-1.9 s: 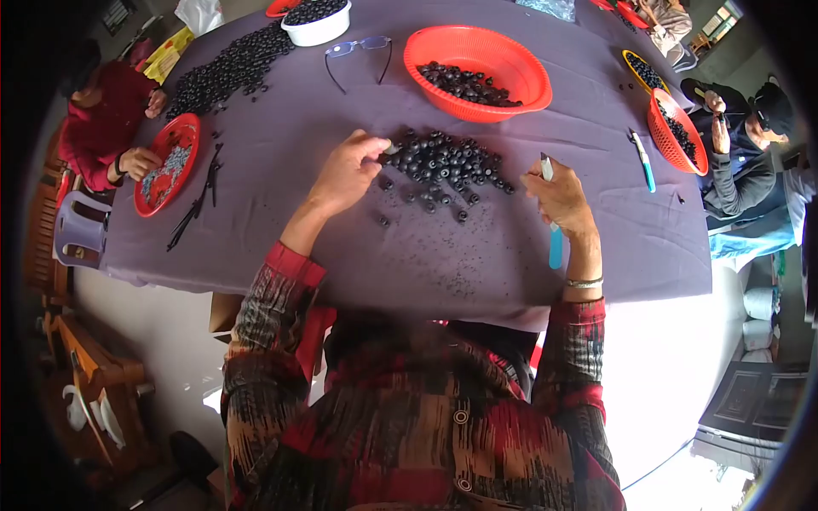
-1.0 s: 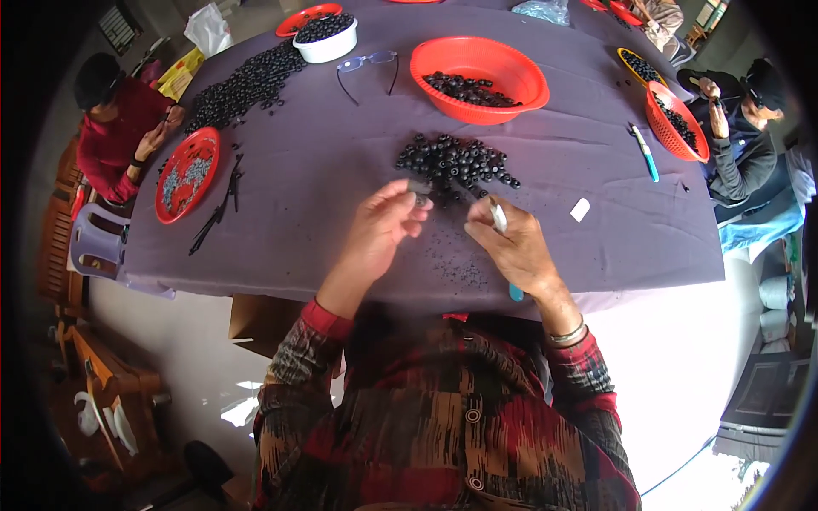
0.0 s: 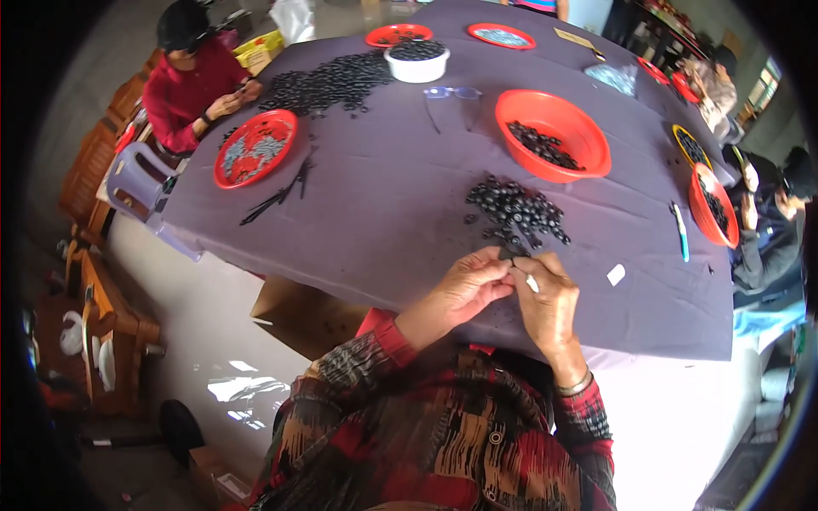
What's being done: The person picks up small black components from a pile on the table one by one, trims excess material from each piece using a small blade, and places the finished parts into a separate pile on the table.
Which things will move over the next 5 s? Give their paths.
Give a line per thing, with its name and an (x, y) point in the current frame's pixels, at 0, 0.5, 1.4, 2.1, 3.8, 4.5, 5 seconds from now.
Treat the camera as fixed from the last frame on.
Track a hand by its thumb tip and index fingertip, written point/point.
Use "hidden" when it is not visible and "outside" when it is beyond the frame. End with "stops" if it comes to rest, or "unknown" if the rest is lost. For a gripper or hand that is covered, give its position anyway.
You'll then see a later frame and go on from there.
small knife with blue and white handle: (534, 286) (537, 288) (541, 295) (544, 308) (543, 306) (545, 303) (543, 298)
small black plastic component: (509, 262) (501, 257) (510, 285) (510, 290) (504, 290) (507, 285) (508, 294)
left hand: (506, 265)/(508, 261) (495, 255)/(506, 248) (506, 280)/(521, 269) (503, 285)/(513, 280) (497, 284)/(505, 275) (502, 283)/(508, 278) (504, 292)/(515, 265)
right hand: (518, 271)/(517, 262) (525, 280)/(534, 272) (526, 289)/(532, 281) (516, 295)/(525, 295) (517, 300)/(518, 289) (519, 292)/(520, 287) (518, 295)/(511, 284)

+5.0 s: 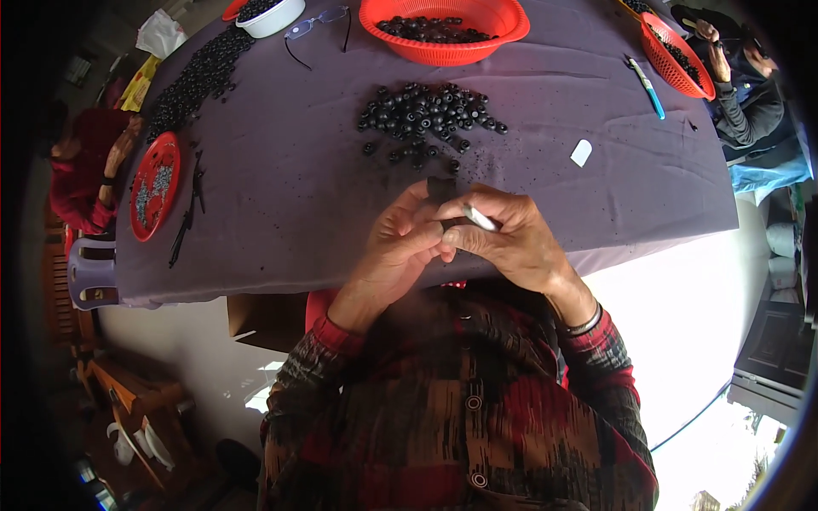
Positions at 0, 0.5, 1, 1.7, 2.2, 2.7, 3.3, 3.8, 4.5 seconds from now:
small knife with blue and white handle: (487, 224) (482, 237) (483, 240) (496, 237) (473, 241) (477, 249) (475, 217) (477, 219) (480, 225)
small black plastic component: (449, 225) (444, 227) (439, 218) (433, 207) (446, 222) (439, 221) (432, 208) (443, 213) (445, 218)
left hand: (438, 227)/(444, 187) (435, 225)/(446, 189) (434, 220)/(436, 184) (422, 207)/(429, 201) (431, 214)/(443, 207) (430, 218)/(429, 211) (423, 215)/(424, 195) (433, 223)/(430, 204) (431, 226)/(427, 212)
right hand: (450, 232)/(440, 217) (449, 203)/(439, 212) (443, 220)/(435, 211) (467, 205)/(466, 208) (457, 231)/(453, 213) (459, 238)/(447, 214) (464, 216)/(457, 214) (452, 222)/(456, 216) (452, 224)/(461, 223)

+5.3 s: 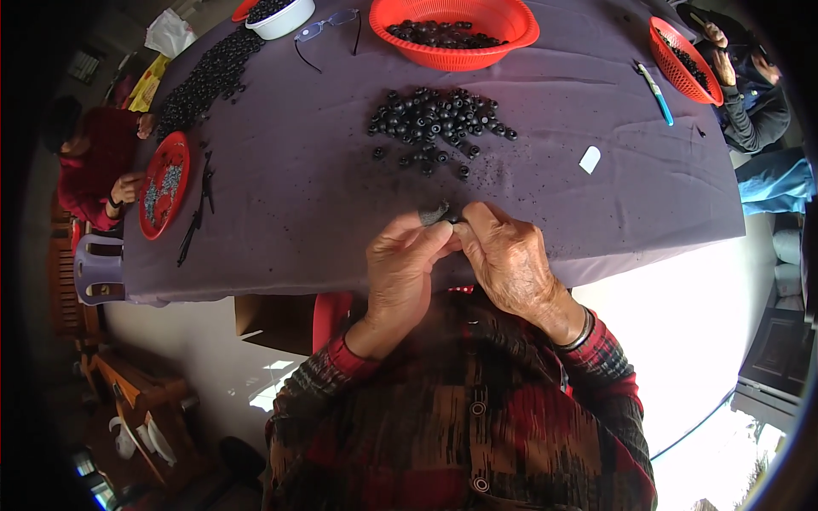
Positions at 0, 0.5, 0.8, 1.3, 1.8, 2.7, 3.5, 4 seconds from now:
small knife with blue and white handle: (522, 209) (541, 198) (506, 179) (473, 164) (511, 175) (518, 197) (501, 198) (501, 203)
small black plastic component: (455, 221) (388, 200) hidden hidden hidden hidden hidden hidden
small black plastic component: (463, 171) (463, 171) (463, 171) hidden hidden (478, 178) (460, 186) (459, 195)
left hand: (440, 229)/(437, 218) (383, 192)/(385, 185) (345, 221)/(348, 219) (276, 326)/(265, 309) (247, 311)/(229, 307) (229, 324)/(220, 329) (447, 189)/(453, 170) (445, 198)/(465, 193)
right hand: (464, 227)/(471, 226) (515, 194)/(532, 197) (489, 179)/(492, 160) (465, 171)/(469, 159) (490, 178)/(499, 172) (483, 187)/(474, 177) (461, 198)/(469, 182) (462, 203)/(471, 177)

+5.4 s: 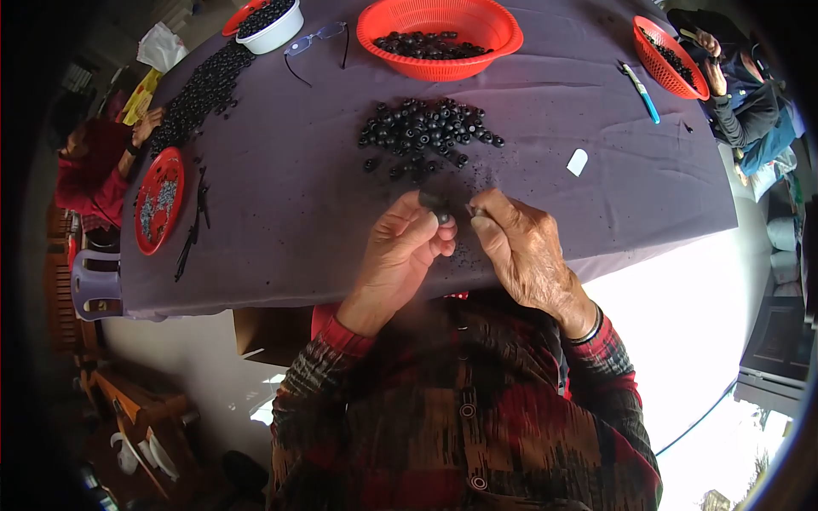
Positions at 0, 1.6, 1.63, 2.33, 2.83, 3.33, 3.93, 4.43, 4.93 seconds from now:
small knife with blue and white handle: (486, 217) (500, 241) (500, 242) (497, 242) (484, 249) (490, 217) (504, 240) (496, 237) (486, 232)
left hand: (429, 214)/(438, 204) (430, 224)/(440, 215) (432, 226)/(441, 216) (440, 220)/(448, 214) (428, 220)/(425, 214) (430, 222)/(437, 217) (438, 227)/(437, 232) stops
right hand: (480, 220)/(477, 215) (458, 236)/(456, 233) (458, 235)/(456, 231) (469, 237)/(454, 212) (450, 236)/(451, 224) (479, 223)/(482, 207) (460, 235)/(465, 225) (457, 238)/(467, 231) (456, 231)/(470, 226)

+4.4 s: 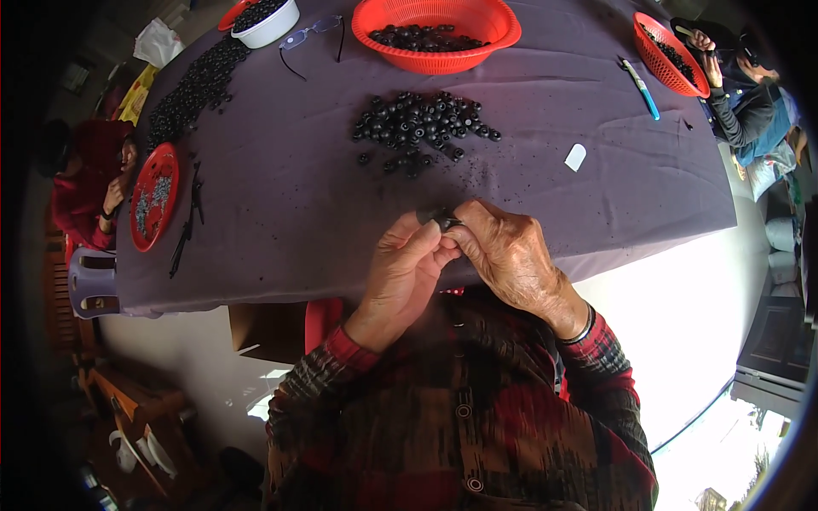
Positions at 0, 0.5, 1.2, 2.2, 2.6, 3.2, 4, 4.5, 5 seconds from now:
small knife with blue and white handle: (492, 233) (482, 227) hidden (460, 211) (473, 238) (491, 252) (501, 247) stops
small black plastic component: (446, 222) (442, 218) (441, 224) (325, 195) stops
small black plastic component: hidden hidden hidden (429, 207) (449, 231) (440, 227) (437, 230) (441, 236) (442, 238)
left hand: (431, 225)/(434, 222) (430, 222)/(432, 222) (426, 224)/(424, 229) (428, 218)/(430, 202) (441, 228)/(445, 219) (427, 226)/(429, 214) (424, 228)/(429, 219) (429, 237)/(431, 226) (428, 238)/(434, 228)
right hand: (452, 233)/(462, 226) (451, 226)/(465, 221) (450, 230)/(463, 228) (446, 220)/(442, 198) (462, 244)/(454, 220) (454, 242)/(453, 232) (457, 253)/(464, 242) stops

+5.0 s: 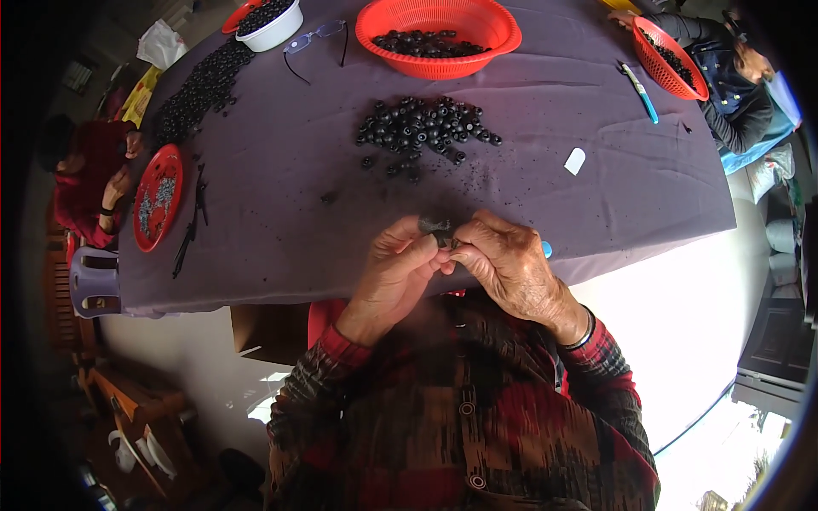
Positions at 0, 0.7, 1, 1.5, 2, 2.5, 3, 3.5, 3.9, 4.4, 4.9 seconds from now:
small knife with blue and white handle: (498, 247) (491, 218) (496, 251) (489, 252) (506, 173) (493, 204) (491, 237) (504, 229) (495, 236) (490, 243) (482, 217)
small black plastic component: (444, 240) (442, 230) (447, 234) (396, 213) (355, 198) (324, 186) stops
small black plastic component: hidden hidden hidden hidden hidden (465, 194) (463, 216) (464, 220) (459, 217) (438, 219) (436, 216)
left hand: (429, 240)/(435, 230) (431, 228)/(437, 217) (438, 231)/(442, 221) (418, 223)/(417, 217) (334, 180)/(324, 175) (433, 199)/(425, 181) (459, 219)/(464, 212) (457, 224)/(466, 222) (454, 217)/(464, 208) (427, 219)/(433, 214) (425, 220)/(429, 201)
right hand: (456, 252)/(460, 248) (474, 222)/(480, 214) (463, 245)/(451, 220) (460, 241)/(459, 234) (467, 162)/(472, 147) (466, 202)/(470, 184) (469, 231)/(461, 209) (469, 234)/(460, 214) (468, 228)/(455, 209) (459, 233)/(447, 216) (482, 221)/(480, 209)

